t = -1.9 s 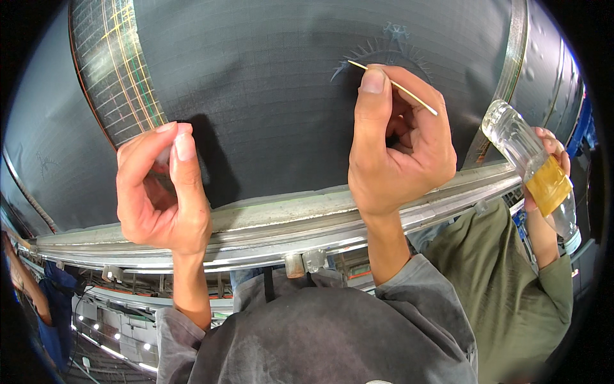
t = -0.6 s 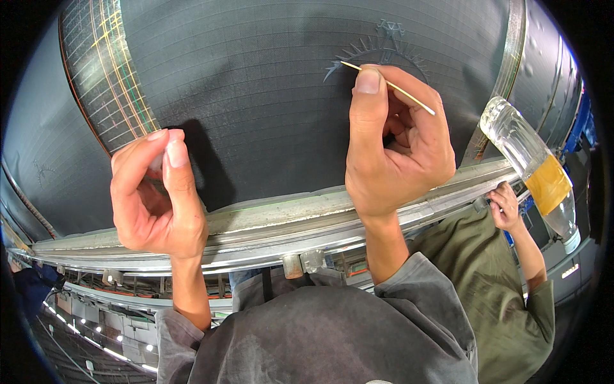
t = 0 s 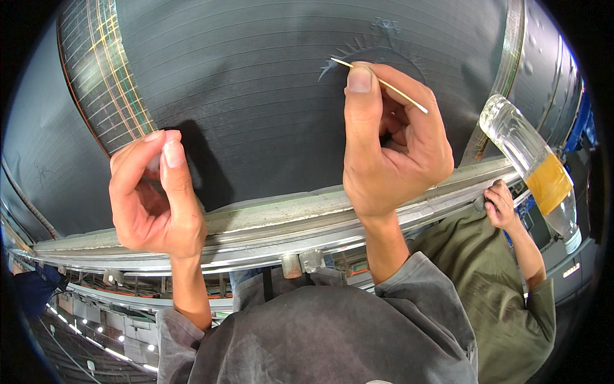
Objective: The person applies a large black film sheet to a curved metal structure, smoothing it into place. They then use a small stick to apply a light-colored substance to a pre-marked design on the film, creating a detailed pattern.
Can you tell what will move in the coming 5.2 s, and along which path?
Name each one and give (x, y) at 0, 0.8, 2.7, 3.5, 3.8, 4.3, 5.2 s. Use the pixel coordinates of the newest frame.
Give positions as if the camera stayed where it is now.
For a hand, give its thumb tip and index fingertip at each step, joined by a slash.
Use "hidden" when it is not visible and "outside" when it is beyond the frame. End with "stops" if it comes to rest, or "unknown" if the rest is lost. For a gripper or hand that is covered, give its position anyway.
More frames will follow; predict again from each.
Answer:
wooden cotton swab: (382, 82) (314, 185) (387, 83) (382, 84) (383, 83) (382, 83) (379, 87)
small white tissue wad: hidden (224, 200) (153, 133) stops
left hand: (170, 145)/(155, 133) (224, 193)/(213, 181) (158, 141)/(159, 133) stops
right hand: (356, 74)/(364, 70) (299, 171)/(303, 163) (360, 78)/(368, 73) (353, 78)/(361, 74) (354, 76)/(363, 73) (355, 77)/(363, 72) (350, 79)/(358, 77)

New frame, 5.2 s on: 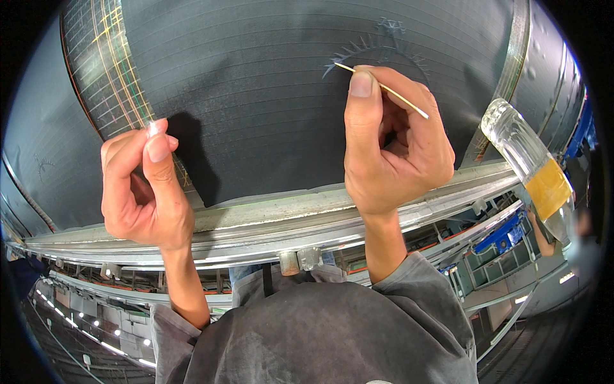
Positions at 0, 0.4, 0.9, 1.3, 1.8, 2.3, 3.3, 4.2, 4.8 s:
wooden cotton swab: (384, 86) (383, 86) (387, 87) (382, 86) (384, 85) (413, 97) (330, 251) (440, 170) (441, 56)
small white tissue wad: (153, 129) (153, 129) (154, 129) (154, 130) (153, 129) (151, 130) (301, 238) (169, 131) (158, 143)
left hand: (157, 135)/(157, 126) (157, 136)/(158, 126) (159, 135)/(157, 126) (158, 136)/(158, 126) (158, 135)/(159, 125) (156, 137)/(156, 127) (309, 247)/(297, 245) (172, 135)/(170, 132) (161, 147)/(160, 143)
right hand: (356, 77)/(364, 76) (357, 76)/(363, 75) (359, 79)/(365, 75) (358, 79)/(365, 77) (359, 79)/(368, 75) (380, 87)/(393, 82) (336, 265)/(342, 258) (429, 165)/(439, 161) (420, 37)/(423, 26)

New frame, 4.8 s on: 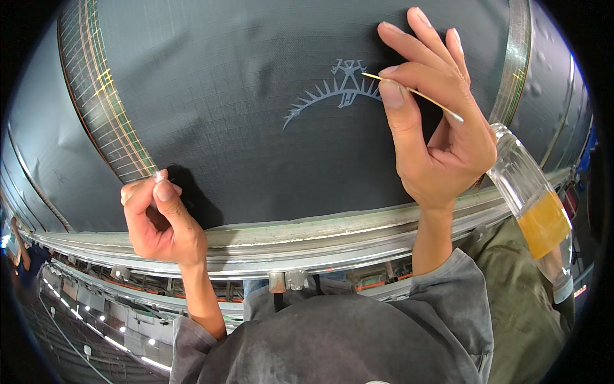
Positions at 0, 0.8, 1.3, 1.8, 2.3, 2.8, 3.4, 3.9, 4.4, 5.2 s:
wooden cotton swab: (414, 91) (406, 89) (406, 88) (406, 87) (404, 184) (328, 259) (413, 74) stops
small white tissue wad: (158, 176) (156, 176) (156, 176) (156, 175) (173, 219) (270, 257) (160, 181) (160, 178) stops
left hand: (160, 180)/(161, 175) (160, 180)/(160, 174) (161, 180)/(160, 173) (160, 179)/(160, 175) (170, 217)/(173, 205) (288, 250)/(258, 244) (141, 188)/(164, 182) (145, 182)/(165, 179) (144, 178)/(165, 180) (147, 177)/(165, 180)
right hand: (391, 71)/(392, 59) (382, 83)/(382, 68) (378, 85)/(381, 73) (374, 88)/(378, 75) (365, 173)/(371, 156) (305, 253)/(306, 243) (385, 64)/(393, 57) (380, 69)/(385, 60) (375, 68)/(374, 58) (375, 69)/(374, 56)

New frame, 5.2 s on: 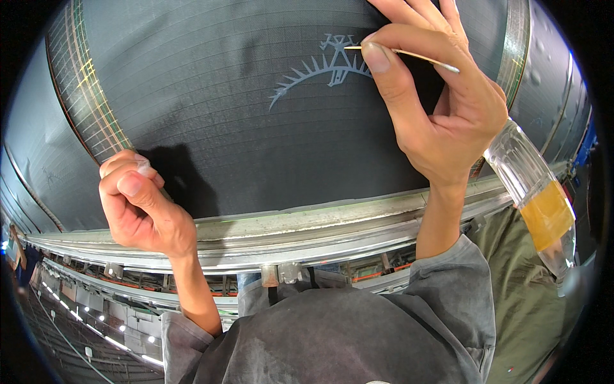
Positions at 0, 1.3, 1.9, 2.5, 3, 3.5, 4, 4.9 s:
wooden cotton swab: (403, 52) (309, 247) (403, 66) (399, 64) (399, 63) (398, 64) (404, 60) (395, 63)
small white tissue wad: (144, 167) (231, 235) (148, 170) stops
left hand: (128, 169)/(148, 172) (226, 234)/(216, 221) (134, 175)/(148, 173) (134, 173)/(148, 173) (135, 170)/(148, 173) (137, 171)/(148, 173) (135, 174)/(149, 174) (139, 170)/(149, 173)
right hand: (366, 46)/(364, 32) (282, 228)/(284, 221) (376, 53)/(379, 42) (374, 47)/(376, 37) (372, 46)/(374, 37) (369, 50)/(374, 45) (366, 55)/(374, 54) (361, 61)/(375, 68)

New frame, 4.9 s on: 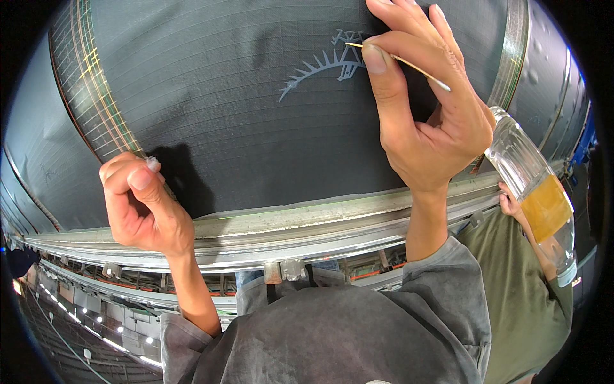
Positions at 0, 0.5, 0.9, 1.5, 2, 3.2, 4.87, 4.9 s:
wooden cotton swab: (400, 60) (400, 62) (432, 73) (327, 211) (403, 73) (395, 69) (402, 65) (410, 65)
small white tissue wad: (153, 164) (153, 164) (150, 169) (198, 202) hidden hidden hidden hidden
left hand: (141, 164)/(151, 168) (140, 164)/(151, 169) (137, 168)/(153, 171) (180, 201)/(193, 198) (144, 164)/(157, 165) stops
right hand: (367, 58)/(381, 64) (368, 59)/(385, 71) (379, 74)/(396, 88) (304, 175)/(308, 166) (386, 52)/(382, 39) (380, 54)/(378, 38) (396, 55)/(396, 35) (401, 55)/(401, 34)

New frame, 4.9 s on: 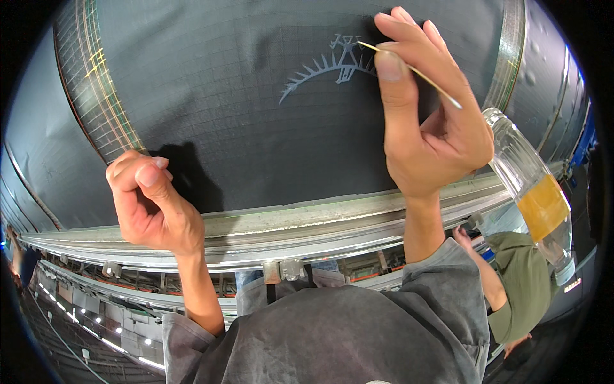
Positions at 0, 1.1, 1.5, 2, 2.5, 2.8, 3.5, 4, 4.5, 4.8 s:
wooden cotton swab: (413, 69) (460, 302) (501, 337) outside outside outside outside (477, 240) (448, 119) (416, 77)
clear plastic bottle with yellow label: (534, 189) (534, 189) (509, 237) outside (265, 374) (236, 355) (250, 368) (159, 321) (163, 299) (164, 289)
left hand: (148, 161)/(161, 163) (505, 234)/(547, 178) (494, 237)/(533, 220) outside (263, 373)/(238, 369) (245, 358)/(217, 347) (268, 361)/(240, 367) (183, 302)/(127, 308) (194, 276)/(125, 268) (200, 239)/(142, 225)
right hand: (404, 60)/(405, 40) (460, 305)/(460, 299) (496, 341)/(504, 334) outside outside (288, 380)/(285, 371) outside/(328, 383) (477, 246)/(482, 239) (433, 115)/(440, 111) (408, 73)/(407, 70)

